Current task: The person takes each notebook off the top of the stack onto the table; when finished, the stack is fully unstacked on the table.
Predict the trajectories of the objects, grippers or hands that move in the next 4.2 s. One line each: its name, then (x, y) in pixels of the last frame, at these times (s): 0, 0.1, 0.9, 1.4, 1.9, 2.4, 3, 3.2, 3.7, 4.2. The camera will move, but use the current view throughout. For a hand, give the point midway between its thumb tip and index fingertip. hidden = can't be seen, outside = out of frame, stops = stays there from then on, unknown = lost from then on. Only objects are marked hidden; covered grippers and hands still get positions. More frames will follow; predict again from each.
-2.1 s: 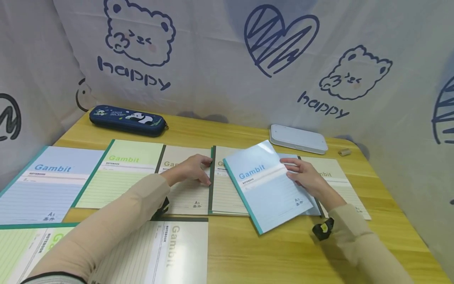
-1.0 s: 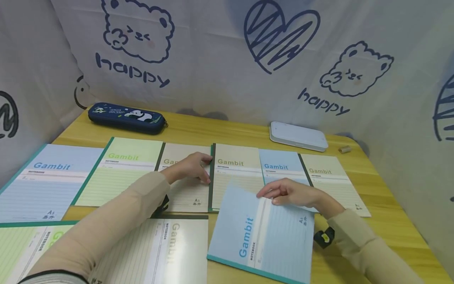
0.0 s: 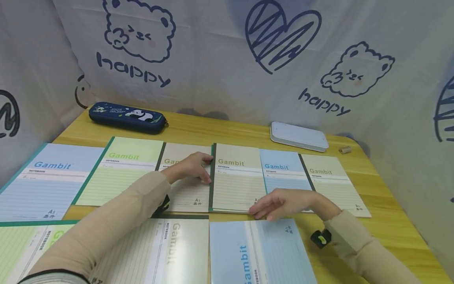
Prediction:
beige Gambit notebook with dark spine: (238, 177) (238, 177) (238, 177) (238, 177) (238, 177) (239, 177) (250, 179) (254, 179) (270, 182) (293, 186)
right hand: (255, 211) (256, 207) (261, 183) (258, 179) (254, 176) (254, 174) (265, 173) (269, 171) (285, 168) (303, 167)

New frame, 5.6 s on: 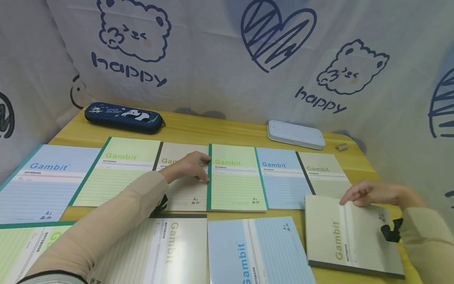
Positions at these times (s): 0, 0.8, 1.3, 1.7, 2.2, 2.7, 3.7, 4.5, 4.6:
beige Gambit notebook with dark spine: (350, 236) (344, 244) (338, 245) stops
light green Gambit notebook with teal spine: (236, 177) (236, 177) (236, 177) (236, 177) (236, 177) (236, 177) (236, 176) (253, 175) (256, 175)
right hand: (339, 200) (329, 209) (305, 188) (284, 174) (260, 174) (255, 174) (253, 171) (267, 165) (269, 165)

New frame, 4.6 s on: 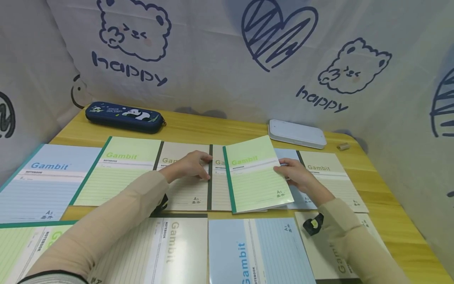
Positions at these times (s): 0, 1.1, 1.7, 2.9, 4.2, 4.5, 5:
light green Gambit notebook with teal spine: (256, 174) (276, 177) (268, 160) (211, 132) (198, 131) stops
right hand: (270, 165) (291, 162) (287, 151) (225, 134) (214, 134) (225, 136) (237, 142)

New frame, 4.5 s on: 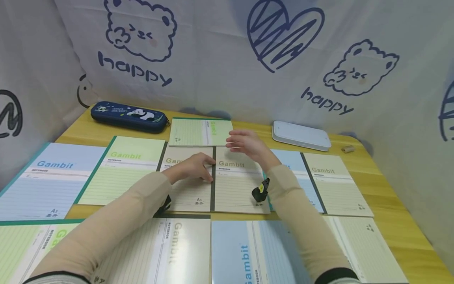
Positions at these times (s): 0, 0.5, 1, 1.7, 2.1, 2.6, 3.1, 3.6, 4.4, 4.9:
beige Gambit notebook with dark spine: (240, 178) (240, 178) (240, 178) (240, 178) (240, 178) (241, 177) (242, 175) (247, 179) (251, 147) (239, 141)
right hand: (228, 136) (241, 142) (253, 159) (257, 170) (256, 167) (255, 162) (258, 162) (261, 164) (268, 148) (254, 144)

